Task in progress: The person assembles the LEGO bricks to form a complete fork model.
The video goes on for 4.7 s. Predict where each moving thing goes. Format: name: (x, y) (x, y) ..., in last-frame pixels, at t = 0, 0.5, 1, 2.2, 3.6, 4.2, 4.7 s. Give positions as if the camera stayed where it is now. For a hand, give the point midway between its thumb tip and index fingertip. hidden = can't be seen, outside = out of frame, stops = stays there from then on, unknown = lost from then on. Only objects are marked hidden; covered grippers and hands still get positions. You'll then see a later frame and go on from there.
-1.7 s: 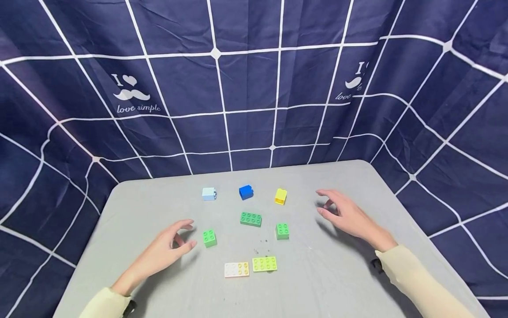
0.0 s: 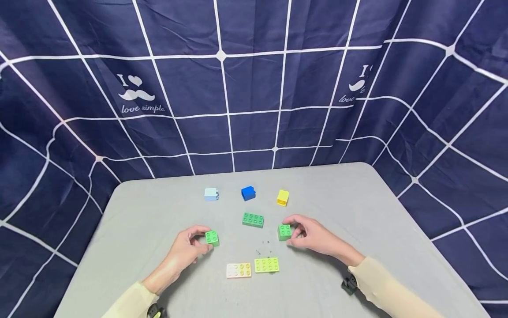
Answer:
small green square brick: (285, 231) (285, 232) (286, 229) (261, 224) (227, 229) (213, 227) (208, 229)
right hand: (294, 236) (295, 237) (295, 233) (269, 229) (234, 232) (221, 230) (216, 232)

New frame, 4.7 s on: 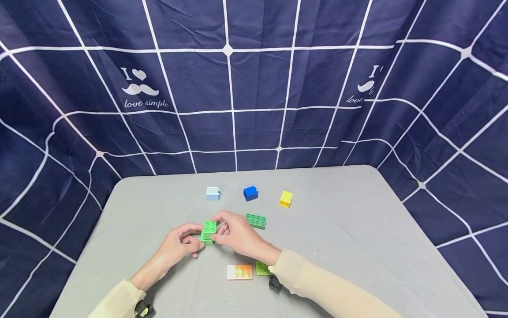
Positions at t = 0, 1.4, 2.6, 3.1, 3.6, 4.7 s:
left hand: (211, 239) (211, 238) (212, 238) (207, 240) (208, 253) (234, 273)
right hand: (217, 232) (212, 236) (212, 237) (218, 236) (231, 232) (267, 263)

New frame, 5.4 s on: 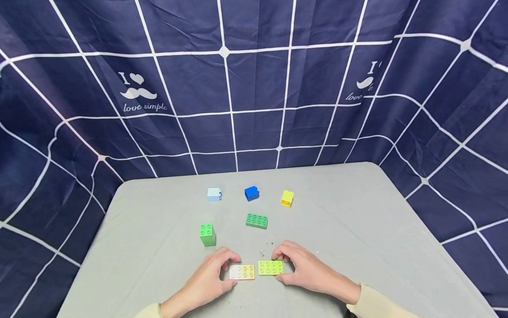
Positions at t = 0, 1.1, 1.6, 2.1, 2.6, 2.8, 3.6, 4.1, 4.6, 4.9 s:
orange flat brick: (242, 272) (244, 260) stops
lime green flat brick: (271, 268) (274, 259) (270, 256) stops
left hand: (245, 276) (247, 266) (248, 264) (247, 262) stops
right hand: (282, 272) (287, 264) (283, 260) (280, 259) (280, 260) (280, 260) (281, 251) (292, 233) (303, 209) (304, 197)

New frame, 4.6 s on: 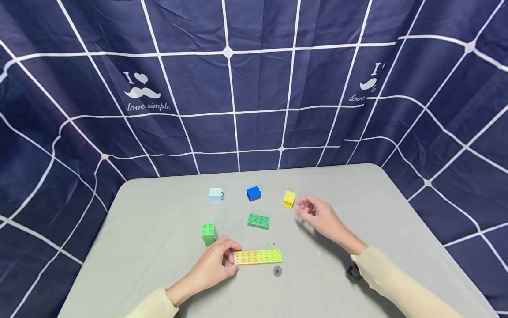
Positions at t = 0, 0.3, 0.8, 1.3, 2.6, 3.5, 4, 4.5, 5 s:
yellow square brick: (289, 199) (289, 199) (290, 199) (289, 199) (288, 207) (289, 210) (288, 218) (285, 231) (284, 237)
right hand: (305, 209) (306, 197) (300, 195) (298, 198) (297, 209) (299, 212) (298, 221) (295, 234) (293, 241)

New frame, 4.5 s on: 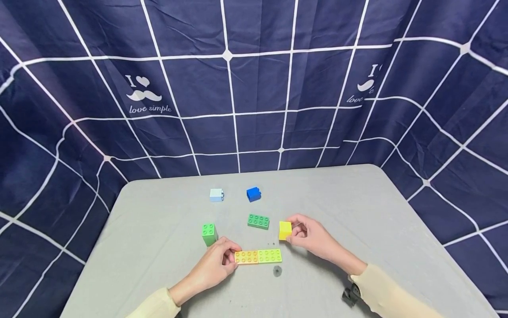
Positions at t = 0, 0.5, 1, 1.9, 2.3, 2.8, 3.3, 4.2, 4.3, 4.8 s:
yellow square brick: (285, 231) (284, 237) (281, 246) (279, 252) stops
right hand: (294, 234) (293, 241) (289, 250) (287, 257) (286, 259) (285, 260) (285, 258) (283, 259) (283, 257) (284, 230)

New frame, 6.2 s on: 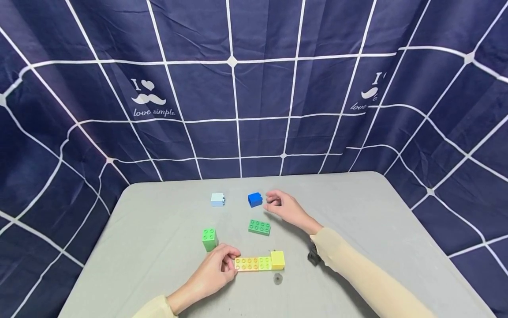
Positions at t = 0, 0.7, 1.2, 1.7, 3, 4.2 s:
dark blue square brick: (255, 200) (255, 200) (256, 201) (258, 200) (261, 213) (261, 230)
right hand: (272, 201) (267, 198) (265, 203) (267, 200) (270, 212) (269, 229)

